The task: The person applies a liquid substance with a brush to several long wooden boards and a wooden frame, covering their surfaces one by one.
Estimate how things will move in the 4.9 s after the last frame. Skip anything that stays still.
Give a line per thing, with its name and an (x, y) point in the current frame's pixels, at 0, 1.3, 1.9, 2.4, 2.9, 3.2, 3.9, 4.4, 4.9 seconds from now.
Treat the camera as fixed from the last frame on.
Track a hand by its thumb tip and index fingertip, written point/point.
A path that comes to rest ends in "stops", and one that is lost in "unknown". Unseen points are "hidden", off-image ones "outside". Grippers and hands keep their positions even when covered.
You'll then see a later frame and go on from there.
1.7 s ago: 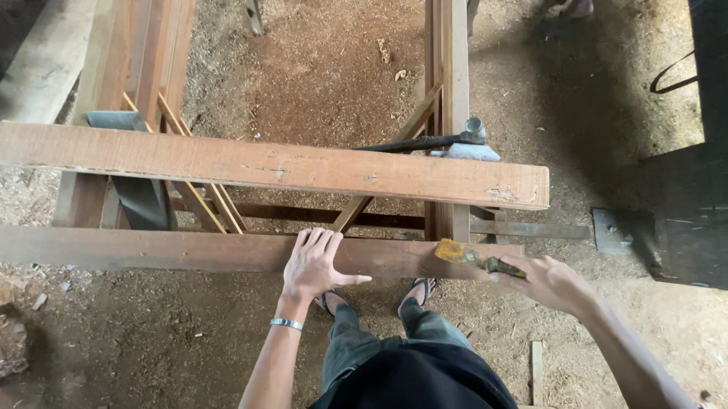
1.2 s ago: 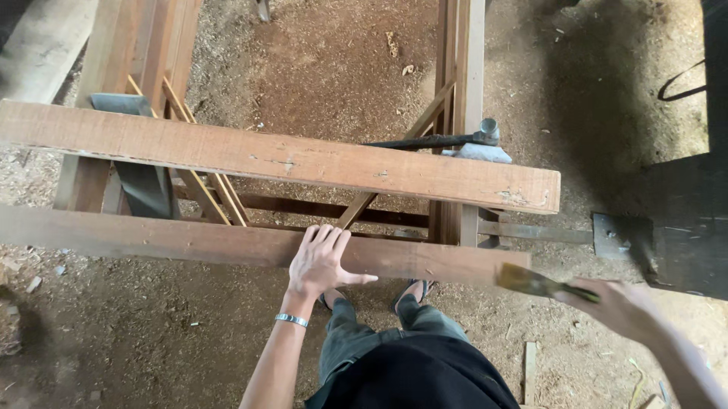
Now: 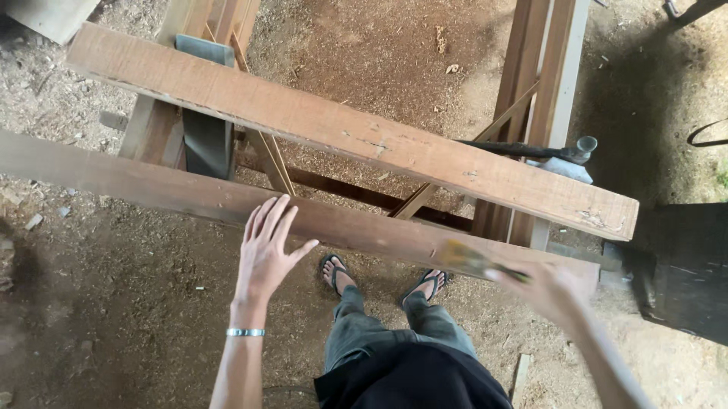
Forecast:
paintbrush with yellowish bristles and dark handle: (482, 264) (413, 240) (412, 243) (350, 211) (330, 225) (429, 246) (405, 246) (337, 242) (320, 230)
left hand: (315, 243)/(292, 206) (290, 236)/(265, 206) (263, 239)/(241, 218) (240, 280)/(234, 274) (258, 338)/(255, 338) (255, 336)/(251, 332) (113, 177)/(91, 165) (36, 150)/outside (54, 161)/outside
right hand: (492, 280)/(493, 265) (430, 257)/(442, 250) (425, 261)/(430, 254) (363, 223)/(379, 226) (347, 234)/(366, 230) (439, 258)/(450, 253) (409, 254)/(428, 248) (332, 259)/(349, 255) (324, 251)/(346, 242)

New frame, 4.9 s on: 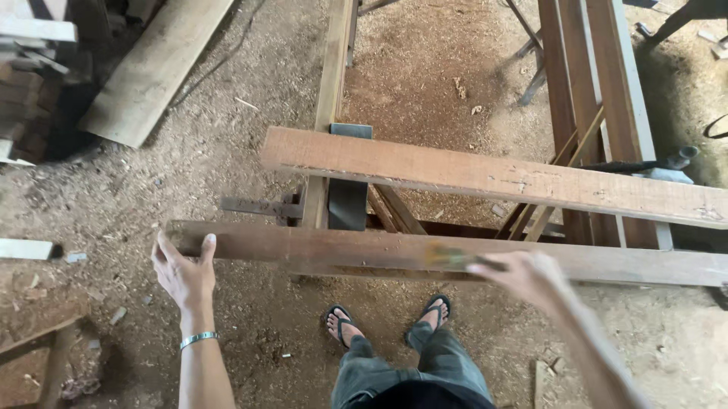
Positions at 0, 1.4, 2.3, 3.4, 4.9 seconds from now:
paintbrush with yellowish bristles and dark handle: (466, 260) (474, 263) (337, 259) (364, 232) (172, 227)
left hand: (213, 242)/(154, 233) (209, 238)/(156, 230) (182, 249)/(162, 240) (172, 256)/(175, 238) (189, 261)/(199, 247)
right hand: (484, 278)/(490, 267) (478, 270)/(485, 265) (351, 270)/(363, 265) (365, 245)/(378, 238) (169, 235)/(195, 227)

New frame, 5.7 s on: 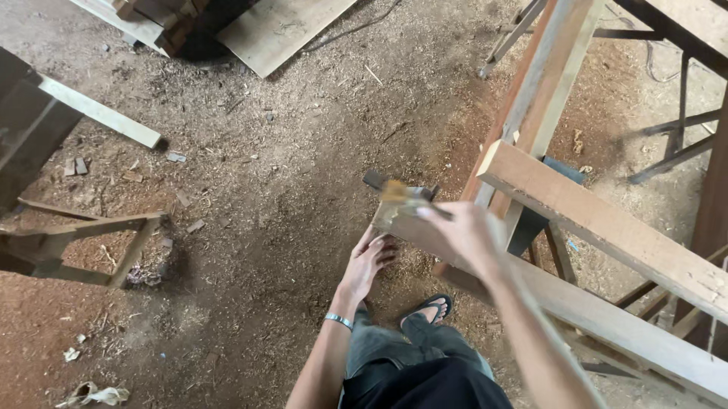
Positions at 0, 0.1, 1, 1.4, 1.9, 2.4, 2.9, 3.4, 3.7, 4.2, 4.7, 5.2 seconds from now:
paintbrush with yellowish bristles and dark handle: (416, 201) (472, 220) (565, 336) (358, 250) (498, 338) (580, 406) outside outside outside outside outside outside
long dark wooden board with slotted ends: (586, 312) (586, 312) (586, 312) (586, 312) (586, 312) (586, 312) (639, 341) (633, 318) (651, 326) (630, 305) (654, 329) (646, 337)
left hand: (380, 242)/(381, 223) (368, 244)/(368, 226) (335, 303)/(326, 307) (326, 310)/(316, 309) (338, 275)/(337, 268) (538, 318)/(562, 299) (520, 287)/(568, 286) (503, 278)/(548, 256) (546, 273)/(568, 256) (602, 303)/(599, 267) (650, 322)/(660, 290) (376, 330)/(371, 319)
right hand: (427, 219)/(433, 216) (482, 235)/(489, 233) (563, 356)/(580, 344) (370, 259)/(368, 257) (509, 357)/(508, 350) outside outside outside outside outside outside outside

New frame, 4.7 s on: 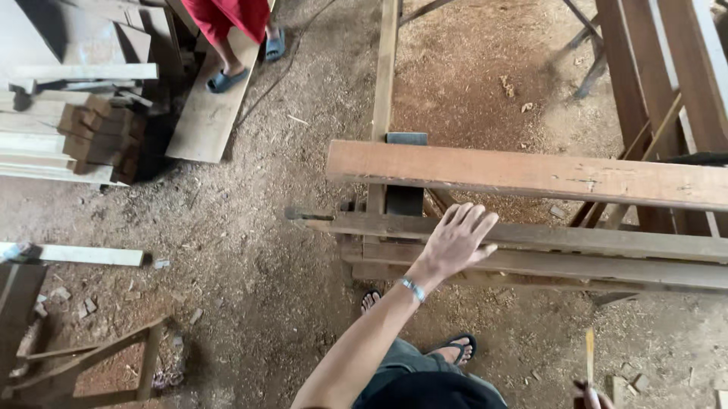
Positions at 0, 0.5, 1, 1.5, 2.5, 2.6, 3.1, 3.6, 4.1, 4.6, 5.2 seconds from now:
paintbrush with yellowish bristles and dark handle: (590, 370) (650, 271) (482, 240) (592, 261) (545, 252) (534, 249) (482, 234) (466, 234) (401, 229) (313, 221) (469, 239)
left hand: (495, 246)/(491, 214) (306, 355)/(303, 346) (301, 369)/(295, 368) (317, 292)/(321, 287) (301, 239)/(296, 236) (298, 232)/(294, 229) (282, 232)/(294, 221) (279, 230)/(292, 218) (268, 231)/(292, 216) (261, 266)/(289, 243) (282, 288)/(291, 282)
right hand: (583, 381)/(590, 372) (658, 298)/(664, 275) (509, 253)/(502, 221) (663, 265)/(597, 267) (571, 269)/(561, 247) (558, 266)/(547, 242) (499, 246)/(490, 225) (482, 249)/(475, 227) (412, 243)/(414, 232) (318, 234)/(319, 211) (482, 258)/(474, 237)

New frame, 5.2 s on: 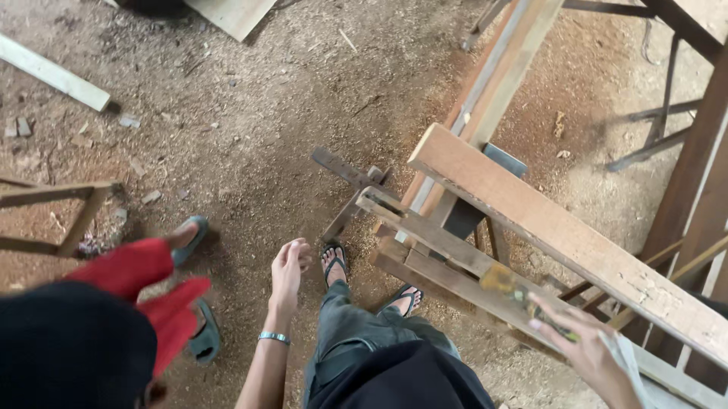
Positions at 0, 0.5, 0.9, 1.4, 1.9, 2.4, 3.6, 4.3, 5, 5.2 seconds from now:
paintbrush with yellowish bristles and dark handle: (526, 299) (350, 264) (522, 361) (446, 283) (515, 328) (459, 301) (448, 250) (394, 197) (488, 208) (471, 203)
long dark wooden board with slotted ends: (557, 309) (557, 309) (557, 309) (557, 309) (557, 309) (557, 309) (568, 309) (539, 294) (538, 263) (506, 248)
left hand: (294, 245)/(303, 241) (308, 244)/(320, 238) (306, 249)/(312, 241) (370, 200)/(370, 192) (369, 200)/(369, 193) (357, 197)/(360, 189) (357, 203)/(351, 187) (368, 208)/(357, 189) (381, 208)/(373, 182) (384, 207)/(378, 183)
right hand: (534, 325)/(530, 298) (361, 284)/(357, 250) (527, 380)/(517, 375) (453, 304)/(453, 295) (517, 347)/(510, 338) (468, 324)/(461, 322) (460, 275)/(466, 250) (404, 207)/(406, 191) (486, 235)/(492, 216) (483, 235)/(483, 214)

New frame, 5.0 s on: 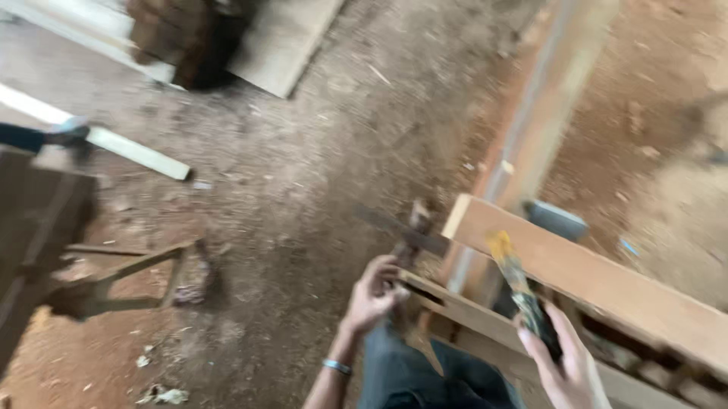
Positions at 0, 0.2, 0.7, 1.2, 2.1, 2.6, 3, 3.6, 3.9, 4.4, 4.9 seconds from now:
paintbrush with yellowish bristles and dark handle: (523, 293) (502, 286) (506, 271) (511, 280) (363, 296) (364, 286) (329, 285) (367, 290) (351, 280) (319, 285) (321, 280)
long dark wooden board with slotted ends: (591, 373) (547, 355) (512, 381) (512, 381) outside outside outside outside (631, 408) outside outside
left hand: (403, 293)/(393, 260) (407, 289)/(399, 259) (421, 315)/(396, 298) (525, 315)/(515, 306) (351, 307)/(357, 287) (352, 294)/(358, 272) (314, 287)/(319, 272) (348, 292)/(353, 277) (336, 284)/(332, 269) (300, 292)/(307, 270) (308, 290)/(313, 270)
right hand: (524, 331)/(530, 301) (520, 327)/(519, 298) (504, 286)/(500, 267) (480, 283)/(475, 255) (538, 342)/(552, 315) (539, 344)/(552, 320) stops

